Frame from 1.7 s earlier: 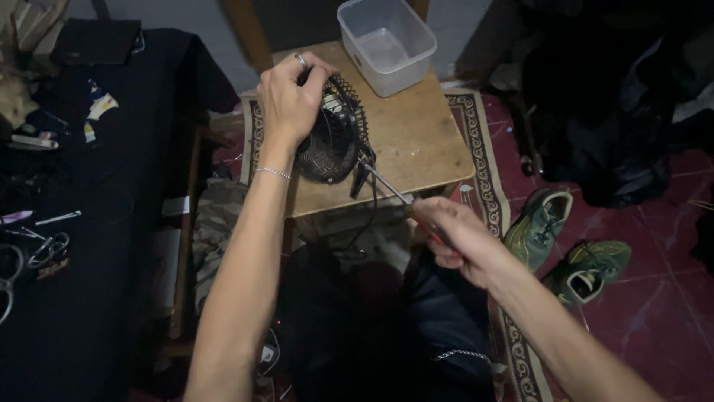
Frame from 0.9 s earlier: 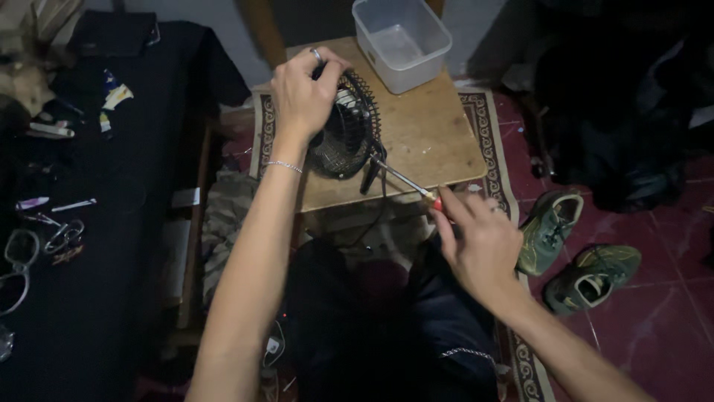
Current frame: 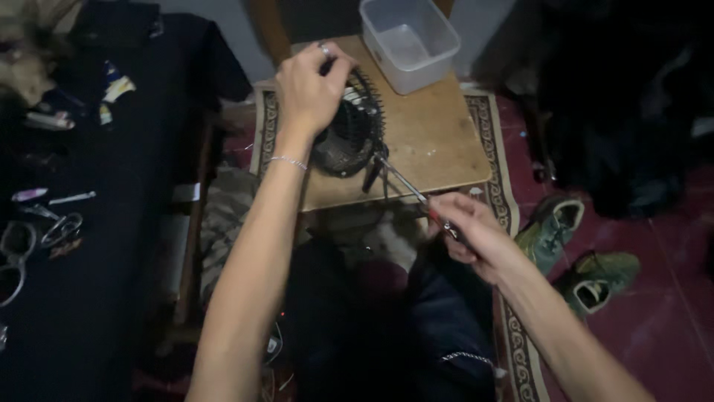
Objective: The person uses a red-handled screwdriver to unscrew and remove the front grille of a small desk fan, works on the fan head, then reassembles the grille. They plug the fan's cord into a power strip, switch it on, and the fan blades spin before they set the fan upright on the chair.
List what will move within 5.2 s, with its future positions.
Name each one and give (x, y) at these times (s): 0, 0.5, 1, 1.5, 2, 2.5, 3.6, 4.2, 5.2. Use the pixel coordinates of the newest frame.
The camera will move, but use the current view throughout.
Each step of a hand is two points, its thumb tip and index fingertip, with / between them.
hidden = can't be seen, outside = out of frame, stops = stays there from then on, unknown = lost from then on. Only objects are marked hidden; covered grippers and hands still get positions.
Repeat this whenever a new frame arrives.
small black desk fan: (347, 124) (348, 121) (350, 120) (353, 120) (342, 113) (340, 108) (341, 93) (339, 83) (338, 82)
red-handled screwdriver: (426, 204) (424, 200) (430, 194) (438, 192) (422, 182) (424, 167) (421, 156) (417, 145) (418, 149)
left hand: (344, 55)/(351, 58) (343, 56)/(350, 58) (342, 58)/(336, 57) (344, 59)/(338, 60) (324, 53)/(327, 51) (326, 43)/(327, 41) (330, 29)/(327, 29) (328, 20)/(325, 22) (332, 16)/(328, 19)
right hand: (437, 207)/(434, 209) (436, 199)/(435, 213) (438, 214)/(446, 199) (447, 205)/(456, 193) (423, 197)/(432, 191) (429, 162)/(427, 174) (439, 164)/(439, 163) (429, 147)/(432, 142) (427, 164)/(431, 155)

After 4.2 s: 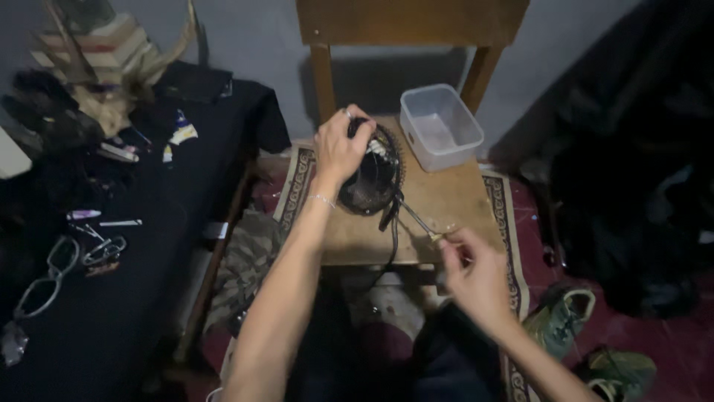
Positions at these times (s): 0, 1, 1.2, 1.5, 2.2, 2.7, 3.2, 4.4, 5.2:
right hand: (447, 240)/(450, 234) (442, 253)/(447, 244) (445, 244)/(453, 232) (446, 238)/(444, 241) (435, 245)/(443, 229) (445, 227)/(440, 236) (439, 244)/(446, 236) (443, 261)/(440, 257) (455, 239)/(445, 245)

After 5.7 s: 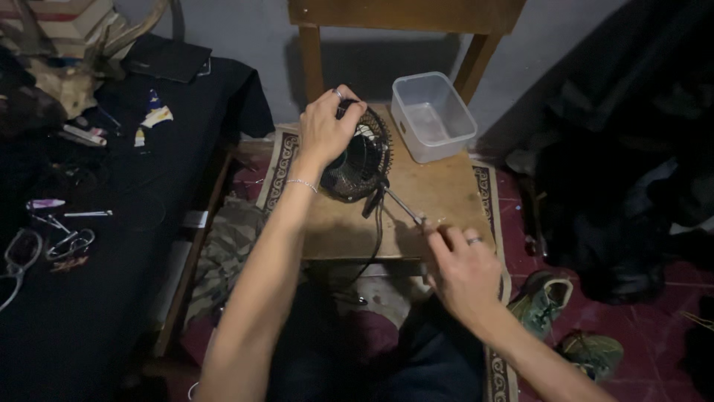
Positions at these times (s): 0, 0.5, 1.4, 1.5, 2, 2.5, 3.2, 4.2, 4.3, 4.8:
small black desk fan: (356, 155) (356, 152) (362, 139) (365, 142) (376, 162) (374, 156) (359, 161) (353, 159) stops
red-handled screwdriver: (422, 222) (419, 227) (417, 261) (425, 262) (474, 231) (458, 241) (427, 241) (407, 243) stops
left hand: (360, 105)/(356, 103) (360, 99)/(356, 99) (409, 136)/(349, 103) (404, 159)/(355, 106) (358, 184)/(385, 121) (396, 188)/(418, 110) (377, 112)/(381, 93) (373, 101)/(368, 113) stops
right hand: (427, 247)/(434, 235) (427, 241)/(433, 236) (430, 269)/(415, 277) (442, 274)/(428, 280) (490, 243)/(474, 245) (473, 252)/(460, 254) (431, 258)/(438, 242) (409, 258)/(413, 236) stops

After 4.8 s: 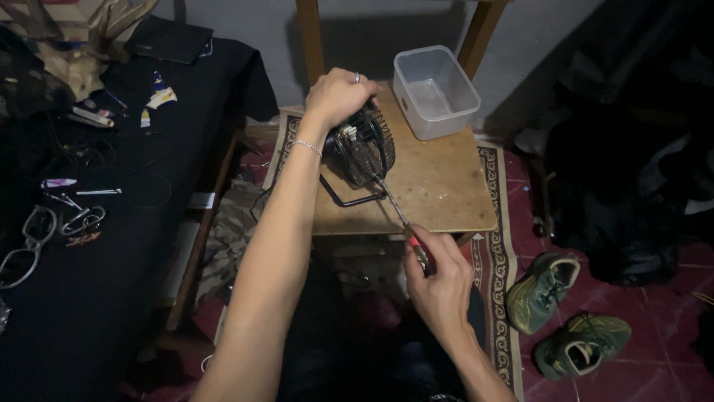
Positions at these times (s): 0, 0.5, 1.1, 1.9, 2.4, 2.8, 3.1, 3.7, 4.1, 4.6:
left hand: (374, 86)/(374, 97) (373, 86)/(371, 97) (373, 88)/(371, 99) (369, 92)/(369, 97) (372, 92)/(365, 92) (370, 96)/(364, 97) (350, 81)/(358, 87) (355, 87)/(361, 96) stops
right hand: (412, 248)/(415, 226) (409, 250)/(413, 228) (409, 251)/(414, 227) (413, 240)/(413, 230) (417, 247)/(425, 236) (431, 241)/(421, 244) (415, 247)/(421, 233) (420, 244)/(420, 244) (426, 242)/(432, 233) (419, 245)/(418, 240)

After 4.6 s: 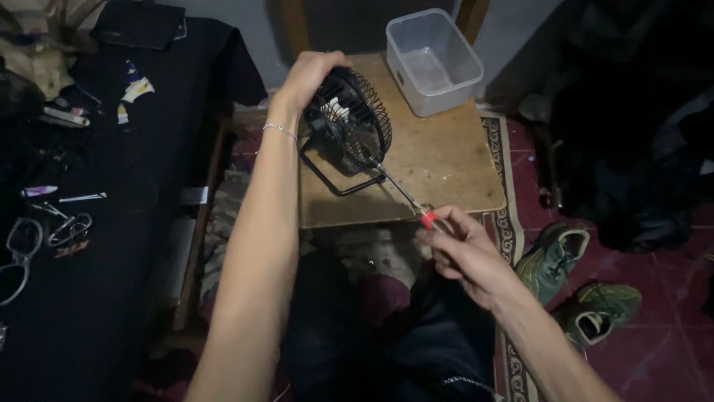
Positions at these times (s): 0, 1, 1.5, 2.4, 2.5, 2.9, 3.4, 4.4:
small black desk fan: (346, 122) (345, 125) (350, 122) (341, 128) (342, 128) (342, 133) (352, 141) (352, 134)
red-handled screwdriver: (421, 211) (435, 195) (439, 192) (436, 192) (436, 187) (442, 182) (439, 174) (453, 186)
left hand: (346, 53)/(353, 65) (332, 62)/(337, 75) (332, 60)/(334, 73) (322, 65)/(327, 79) (320, 66)/(326, 78) (307, 68)/(316, 78) (298, 81)/(306, 100) (316, 73)/(319, 85)
right hand: (428, 229)/(428, 223) (439, 210)/(448, 194) (454, 196)/(453, 196) (442, 207)/(445, 189) (445, 203)/(452, 188) (460, 177)/(455, 185) (448, 191)/(454, 175) (456, 198)/(463, 177)

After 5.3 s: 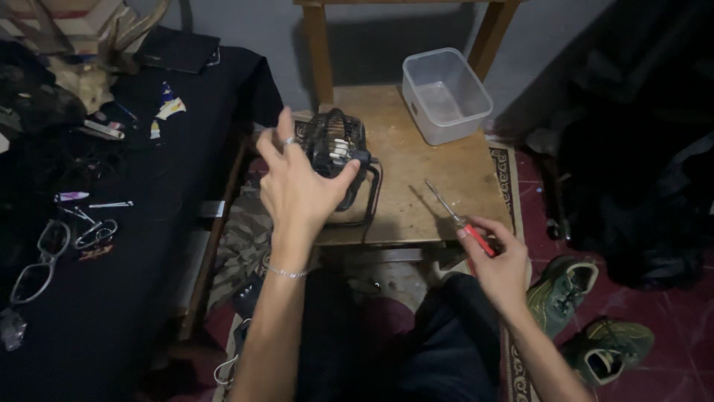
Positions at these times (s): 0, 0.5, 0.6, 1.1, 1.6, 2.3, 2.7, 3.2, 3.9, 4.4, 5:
small black desk fan: (336, 159) (379, 155) (377, 157) stops
red-handled screwdriver: (460, 220) (457, 238) (448, 240) (437, 243) (432, 244) (424, 243) (432, 245) (436, 232) (443, 229) (437, 230) (440, 225)
left hand: (353, 164)/(280, 110) (393, 126)/(350, 109) (379, 91)/(369, 87) (373, 101)/(381, 104) (372, 100)/(379, 106) (369, 99)/(378, 106) (379, 97)/(382, 106) (368, 98)/(372, 103) stops
right hand: (464, 235)/(470, 222) (462, 251)/(471, 225) (451, 255)/(459, 231) (438, 257)/(446, 237) (434, 263)/(443, 243) (434, 251)/(435, 246) (436, 254)/(444, 251) (437, 252)/(443, 242) (442, 247)/(450, 234) (443, 241)/(447, 234) (447, 219)/(442, 231)

